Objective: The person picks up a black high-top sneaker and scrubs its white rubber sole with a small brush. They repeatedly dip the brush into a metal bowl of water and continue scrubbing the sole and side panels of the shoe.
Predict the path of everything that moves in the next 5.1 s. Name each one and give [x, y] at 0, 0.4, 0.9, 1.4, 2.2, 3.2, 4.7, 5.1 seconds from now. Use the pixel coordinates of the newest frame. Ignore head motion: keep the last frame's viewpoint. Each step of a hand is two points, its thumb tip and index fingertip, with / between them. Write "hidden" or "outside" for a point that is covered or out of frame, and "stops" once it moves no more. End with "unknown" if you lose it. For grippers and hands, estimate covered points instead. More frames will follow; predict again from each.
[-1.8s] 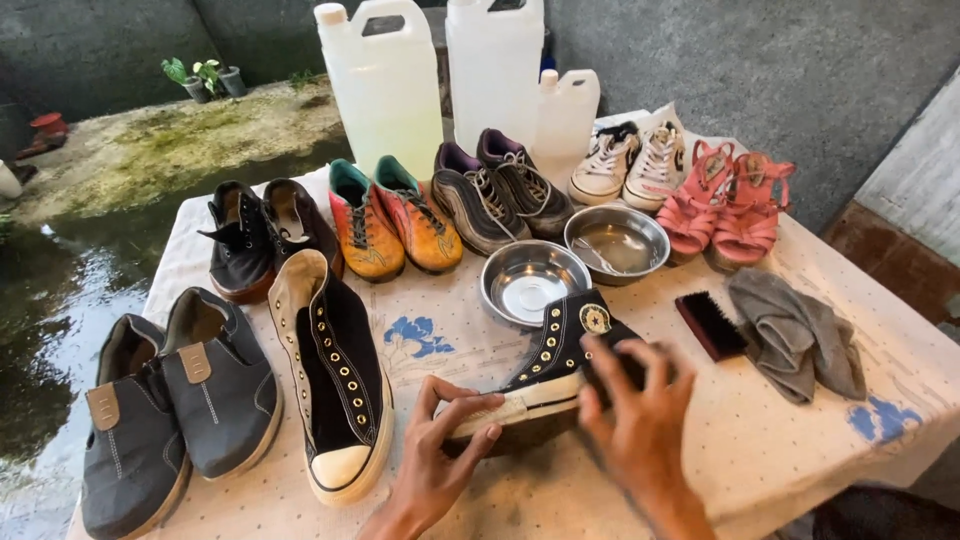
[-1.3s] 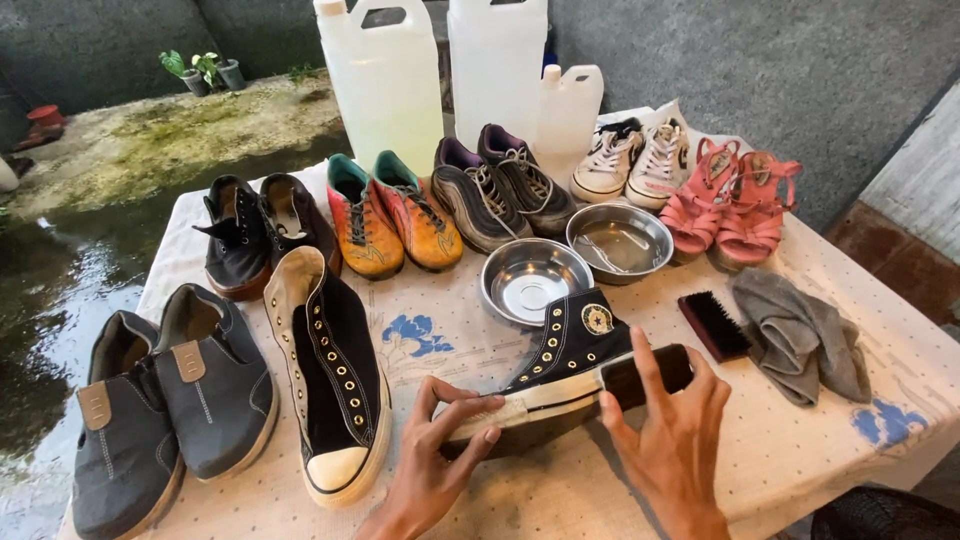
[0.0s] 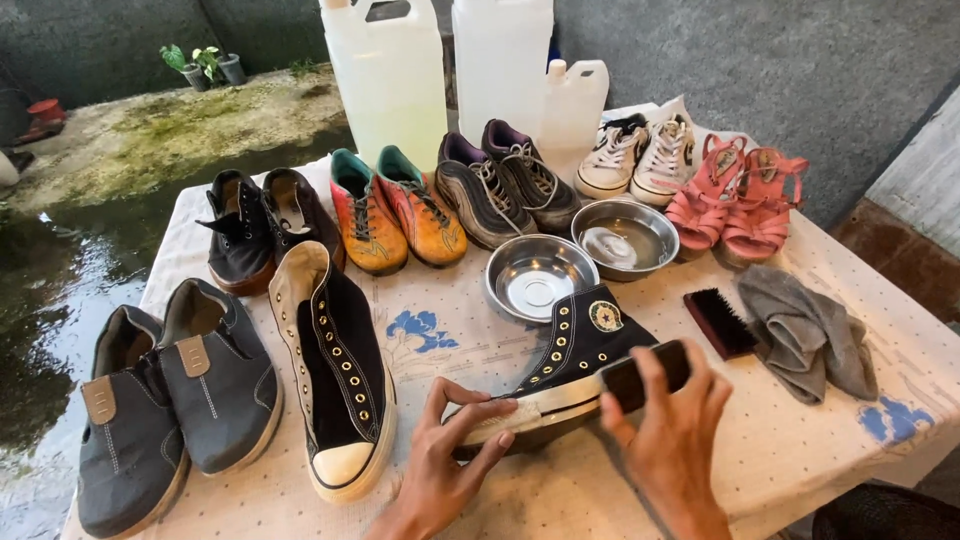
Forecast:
small dark scrubbing brush with pale bristles: [645, 376] [651, 377] [633, 385] [618, 396] [620, 404] [588, 421] [585, 417] [599, 409]
right hand: [599, 398]/[628, 353] [608, 405]/[620, 356] [598, 401]/[614, 352] [589, 406]/[606, 359] [576, 425]/[600, 380] [557, 425]/[571, 374] [552, 428]/[558, 374] [560, 436]/[558, 371]

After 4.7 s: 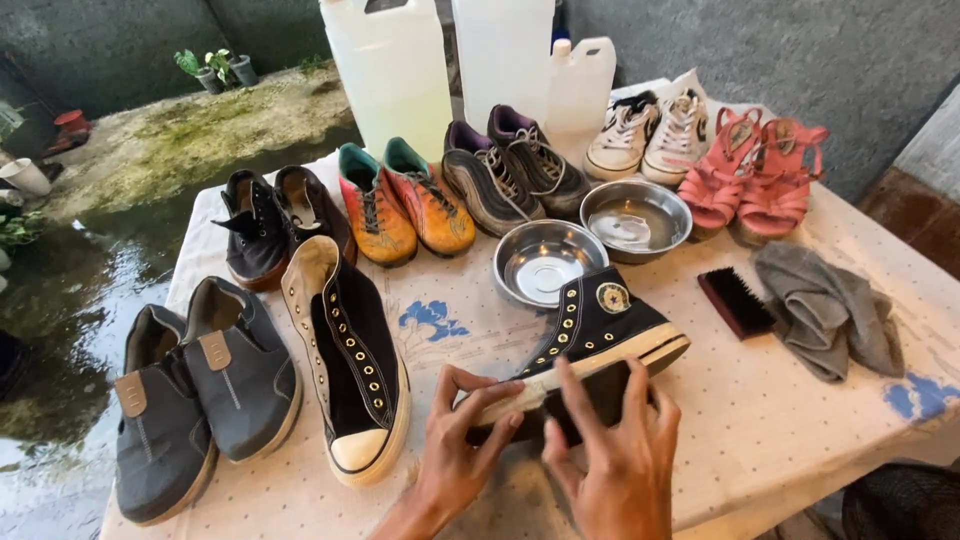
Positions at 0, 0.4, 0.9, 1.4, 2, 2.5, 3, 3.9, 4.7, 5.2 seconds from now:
black high-top sneaker: [583, 357] [581, 363] [585, 365] [584, 364] [584, 367] [586, 366] [587, 363] [584, 367] [544, 392] [538, 403]
small dark scrubbing brush with pale bristles: [590, 402] [603, 394] [583, 376] [584, 357] [588, 363] [604, 377] [627, 379] [607, 402] [609, 365] [607, 371]
left hand: [515, 416]/[518, 387] [518, 420]/[520, 390] [523, 425]/[523, 394] [526, 428]/[527, 398] [527, 430]/[527, 398] [528, 432]/[526, 399] [533, 436]/[529, 401] [545, 451]/[538, 411] [543, 482]/[487, 496] [513, 374]/[483, 327]
right hand: [557, 414]/[561, 360] [566, 421]/[561, 357] [565, 425]/[534, 357] [563, 405]/[530, 348] [567, 411]/[546, 358] [575, 427]/[557, 374] [590, 402]/[605, 349] [587, 438]/[578, 376] [601, 405]/[583, 345] [594, 408]/[577, 351]

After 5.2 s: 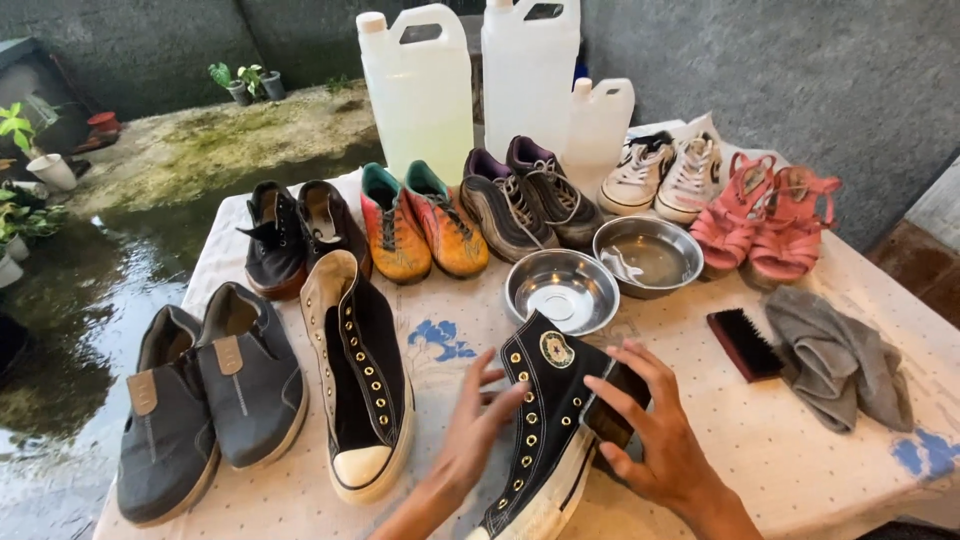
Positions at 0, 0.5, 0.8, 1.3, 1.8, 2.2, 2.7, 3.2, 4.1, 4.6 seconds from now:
small dark scrubbing brush with pale bristles: [617, 401] [600, 396] [587, 418] [585, 404] [578, 432] [576, 419] [581, 377] [575, 391] [580, 368] [588, 356]
left hand: [524, 397]/[494, 348] [535, 385]/[539, 409] [530, 388]/[523, 420] [516, 388]/[508, 429] [513, 390]/[520, 416] [512, 389]/[503, 433] [517, 389]/[508, 433] [521, 387]/[526, 412] [524, 386]/[523, 419] [523, 386]/[518, 422]
right hand: [602, 437]/[588, 378] [580, 445]/[570, 388] [579, 466]/[560, 402] [578, 455]/[558, 397] [588, 463]/[548, 409] [580, 454]/[544, 396] [569, 421]/[548, 371] [574, 430]/[545, 377] [581, 403]/[551, 363] [587, 393]/[562, 343]

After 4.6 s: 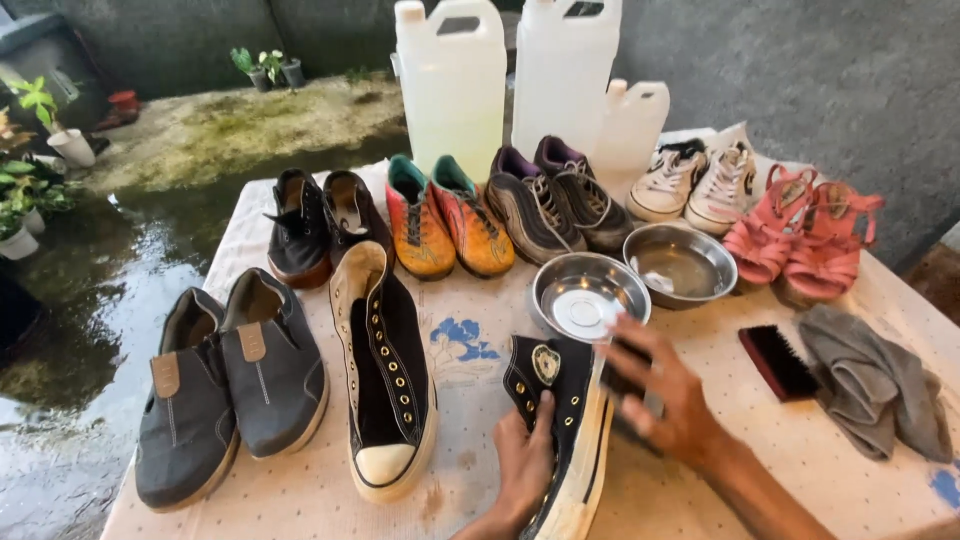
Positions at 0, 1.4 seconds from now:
small dark scrubbing brush with pale bristles: [626, 364] [612, 409]
right hand: [624, 403]/[597, 350] [603, 434]/[584, 383]

